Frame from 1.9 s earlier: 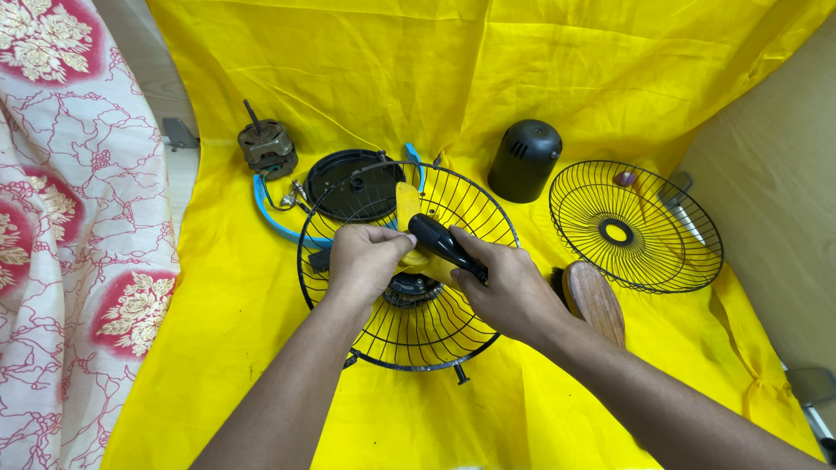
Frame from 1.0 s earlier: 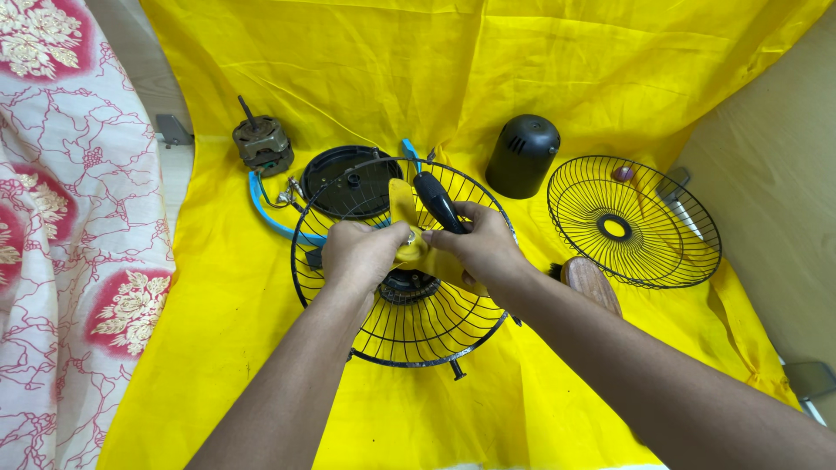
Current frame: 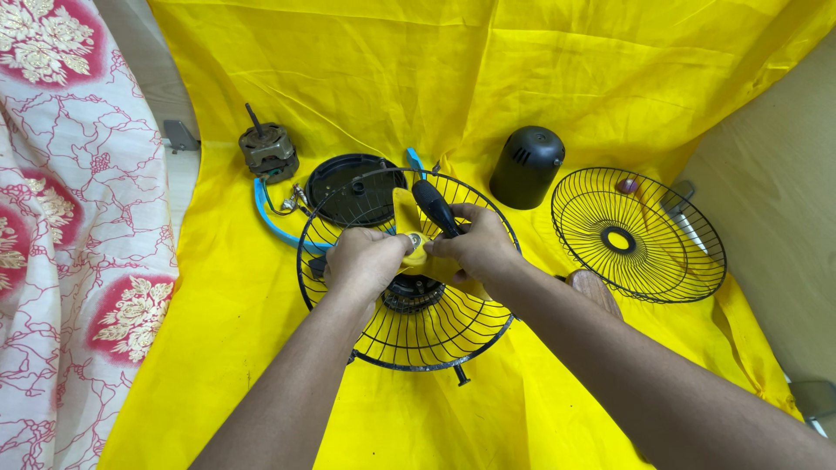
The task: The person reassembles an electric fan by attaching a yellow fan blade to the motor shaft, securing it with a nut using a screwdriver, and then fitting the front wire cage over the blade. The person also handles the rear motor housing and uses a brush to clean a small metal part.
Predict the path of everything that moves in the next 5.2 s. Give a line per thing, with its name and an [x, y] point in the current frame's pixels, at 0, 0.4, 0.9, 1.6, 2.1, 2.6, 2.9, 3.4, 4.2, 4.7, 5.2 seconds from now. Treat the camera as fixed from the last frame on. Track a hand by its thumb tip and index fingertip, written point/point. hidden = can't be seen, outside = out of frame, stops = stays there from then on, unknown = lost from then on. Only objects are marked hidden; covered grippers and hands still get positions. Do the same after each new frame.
black-handled screwdriver: [449, 227] [447, 228] [446, 231] [478, 254] [478, 249] [480, 265] [468, 271] [500, 250] [649, 307] [648, 314] [670, 342]
right hand: [425, 248]/[445, 215] [428, 252]/[438, 215] [425, 247]/[440, 223] [462, 261]/[464, 217] [463, 263]/[473, 215] [470, 283]/[474, 239] [445, 280]/[455, 229] [483, 260]/[493, 220] [636, 319]/[648, 292] [633, 325]/[645, 299] [664, 358]/[669, 335]

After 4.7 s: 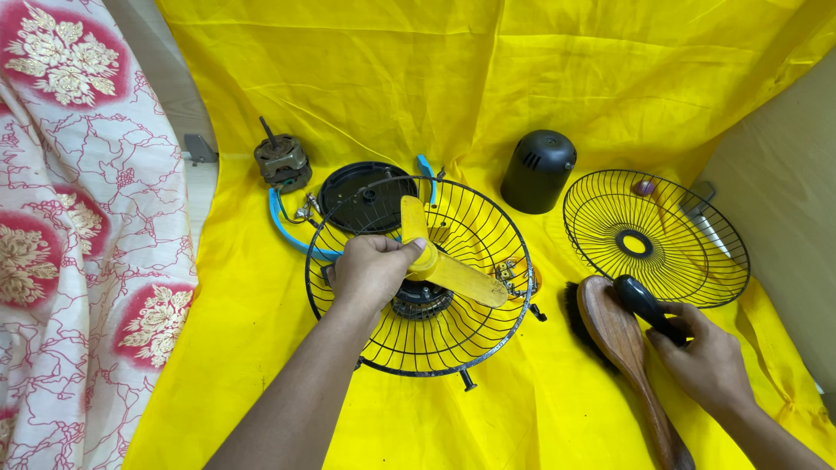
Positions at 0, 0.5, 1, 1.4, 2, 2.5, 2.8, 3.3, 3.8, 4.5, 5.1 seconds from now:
black-handled screwdriver: [664, 326] [688, 356] stops
left hand: [424, 244]/[413, 262] [420, 244]/[417, 247] [426, 251]/[418, 254] [430, 251]/[420, 257] [425, 259]/[417, 265] [426, 257]/[414, 261] [432, 252]/[422, 258] stops
right hand: [653, 335]/[664, 308] [686, 370]/[691, 346] [678, 321]/[686, 294] [491, 278]/[489, 249] [432, 265]/[418, 247] [432, 266]/[420, 254] [436, 266]/[429, 257] [435, 271]/[431, 262] [426, 274]/[429, 265] [421, 281]/[436, 260] [416, 277]/[435, 260]

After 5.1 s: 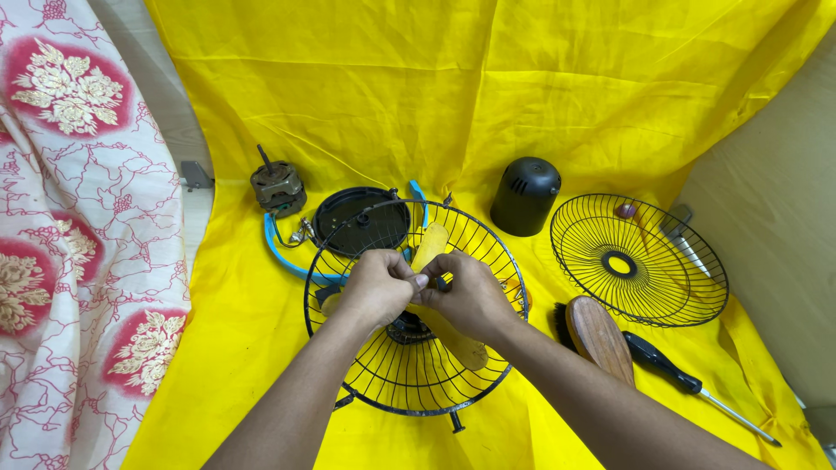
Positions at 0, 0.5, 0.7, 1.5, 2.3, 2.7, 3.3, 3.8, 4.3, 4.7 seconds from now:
small round metal washer: hidden hidden hidden [272, 303] hidden hidden [301, 345] stops
left hand: [427, 278]/[413, 287] [422, 274]/[412, 281] [418, 278]/[406, 282] [269, 294]/[268, 299] [329, 255]/[323, 258] [391, 288]/[391, 268] [416, 305]/[402, 265] [417, 303]/[404, 271] stops
right hand: [409, 299]/[427, 281] [417, 306]/[427, 278] [416, 303]/[425, 278] [415, 284]/[424, 267] [546, 267]/[546, 260] [525, 339]/[510, 308] [517, 345]/[512, 315] [529, 338]/[514, 319] [520, 335]/[512, 319] [526, 291]/[526, 295]

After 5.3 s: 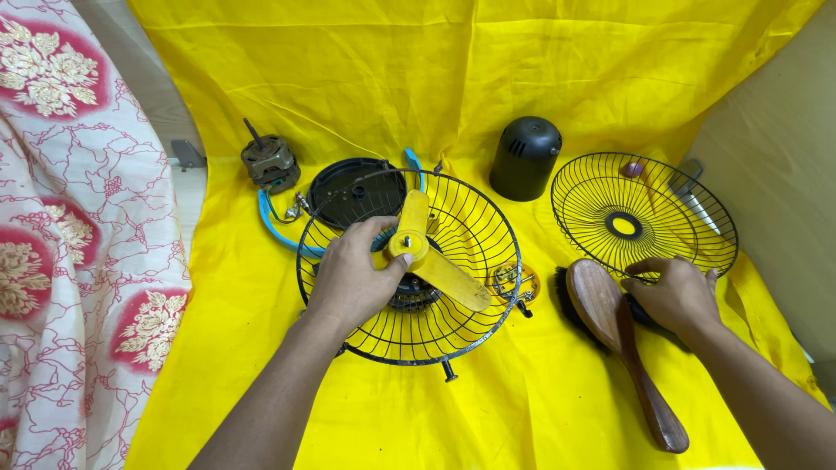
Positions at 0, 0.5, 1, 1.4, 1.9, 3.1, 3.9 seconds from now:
black front wire fan cage: [623, 226] [650, 180] [578, 76] [433, 171] [420, 213] [412, 227] [418, 227]
left hand: [407, 258]/[392, 221] [414, 237]/[394, 194] [388, 167]/[371, 144] [301, 191]/[323, 191] [312, 245]/[306, 238] [304, 259]/[309, 250] [296, 262]/[304, 255]
right hand: [628, 282]/[633, 273] [718, 194]/[715, 202] [786, 94]/[766, 110] [553, 192]/[547, 199] [501, 204]/[509, 217] [490, 221]/[494, 241] [489, 220]/[500, 230]

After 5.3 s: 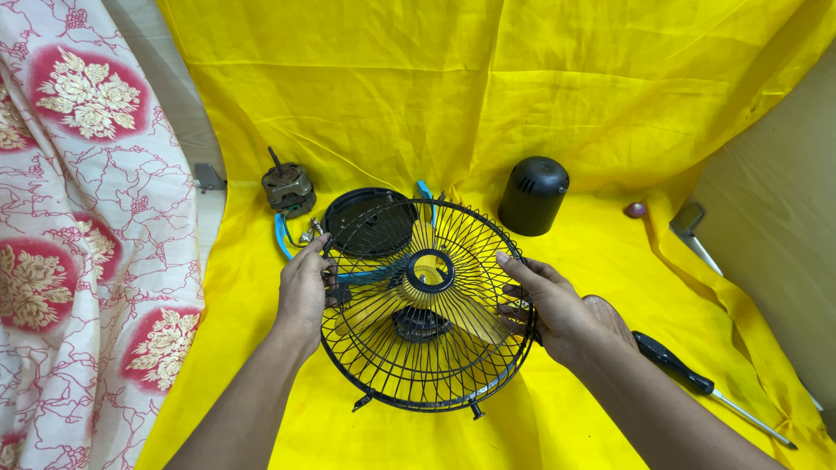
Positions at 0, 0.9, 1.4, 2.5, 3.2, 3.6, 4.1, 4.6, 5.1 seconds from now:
black front wire fan cage: [430, 272] [431, 273] [432, 269] [432, 265] [434, 259] [437, 254] [428, 265] stops
left hand: [321, 264]/[328, 237] [312, 260]/[314, 242] [340, 390]/[324, 322] [341, 391]/[351, 357] [336, 367]/[351, 345] [335, 362]/[352, 341] [318, 354]/[351, 362] [326, 365]/[341, 363] [331, 367]/[331, 374]
right hand: [503, 259]/[510, 267] [505, 261]/[513, 273] [506, 262]/[513, 273] [507, 264]/[510, 278] [510, 266]/[515, 280] [510, 261]/[513, 280] [504, 265]/[506, 280] [502, 262]/[499, 277] [501, 263]/[499, 281]

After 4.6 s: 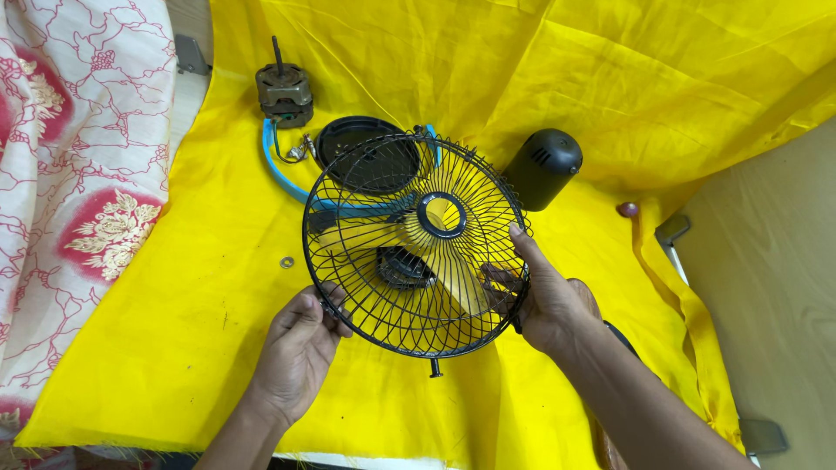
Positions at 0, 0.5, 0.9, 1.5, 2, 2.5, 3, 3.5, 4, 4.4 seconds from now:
black rear fan cage with motor and clips: [405, 265] [406, 266] [409, 264] [409, 266] [412, 270] [411, 268] [414, 270] stops
left hand: [314, 295]/[330, 296] [320, 298]/[319, 305] [326, 284]/[334, 292] [300, 273]/[332, 275] [352, 287]/[346, 283] [362, 289]/[358, 279] [349, 279]/[340, 275] [321, 259]/[342, 266] [360, 248]/[338, 266] [359, 247]/[339, 265]
right hand: [515, 232]/[503, 246] [515, 232]/[503, 250] [518, 227]/[500, 250] [526, 239]/[505, 249] [512, 232]/[521, 219] [526, 205]/[529, 203] [507, 177]/[499, 168] [504, 173]/[492, 179] [499, 173]/[496, 187] [498, 174]/[495, 186]

